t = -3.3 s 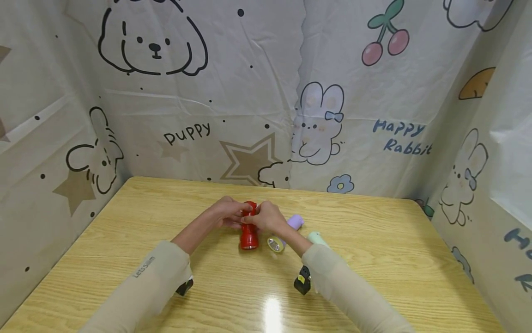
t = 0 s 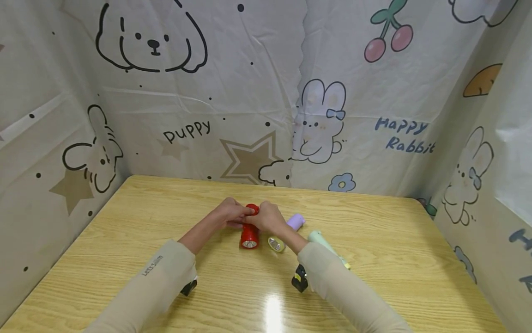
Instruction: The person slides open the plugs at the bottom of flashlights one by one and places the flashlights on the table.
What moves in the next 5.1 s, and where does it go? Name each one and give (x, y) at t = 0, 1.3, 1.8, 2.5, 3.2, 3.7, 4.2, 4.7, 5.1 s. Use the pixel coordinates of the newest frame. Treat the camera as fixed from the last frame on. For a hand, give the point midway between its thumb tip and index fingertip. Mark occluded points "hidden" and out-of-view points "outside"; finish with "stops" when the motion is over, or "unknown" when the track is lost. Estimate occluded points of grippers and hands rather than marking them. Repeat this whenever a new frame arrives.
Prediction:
right hand: (246, 218) (246, 219) (245, 219) (247, 218) (252, 212) (259, 208) (267, 212) (273, 213) (277, 214)

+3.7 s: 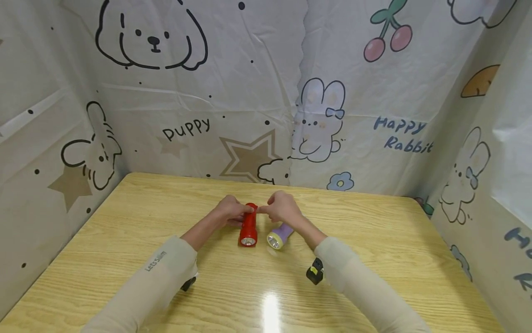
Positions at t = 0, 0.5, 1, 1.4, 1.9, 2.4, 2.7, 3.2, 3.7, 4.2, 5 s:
right hand: (258, 207) (266, 210) (272, 212) (275, 212) (280, 214) (284, 216) (285, 217) (286, 218) (282, 218) (279, 219) (277, 221)

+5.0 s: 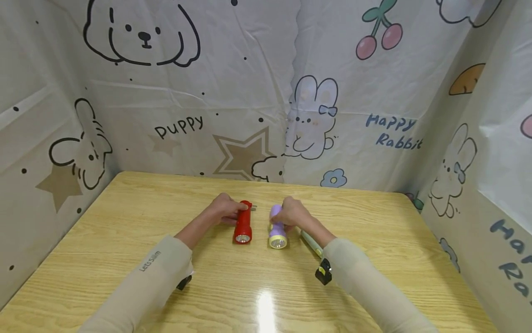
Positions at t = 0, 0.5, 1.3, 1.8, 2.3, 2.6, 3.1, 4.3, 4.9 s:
purple flashlight with yellow rim: (278, 227) (277, 228) (277, 227) (280, 227) (281, 222) (281, 218) (283, 212) (281, 204) (282, 202)
right hand: (271, 218) (270, 218) (271, 218) (271, 218) (271, 214) (271, 211) (272, 205) (274, 195) (275, 194)

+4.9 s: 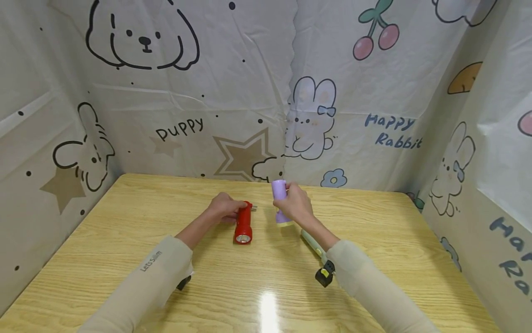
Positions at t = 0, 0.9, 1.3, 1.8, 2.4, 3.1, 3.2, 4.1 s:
left hand: (238, 206) (240, 191) (247, 187) (258, 182) (264, 179) (269, 178) (270, 177) (274, 178)

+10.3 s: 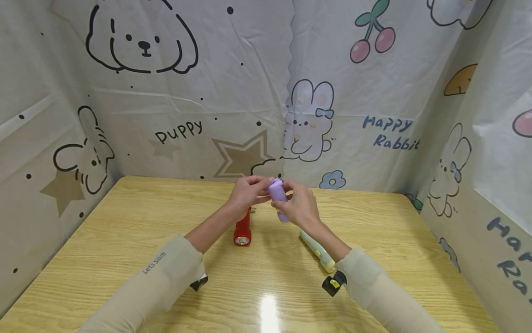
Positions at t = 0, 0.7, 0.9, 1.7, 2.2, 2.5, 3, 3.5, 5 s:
left hand: (267, 181) (266, 182) (266, 182) (267, 183) (267, 183) (266, 183) (268, 182) (270, 186) (270, 191)

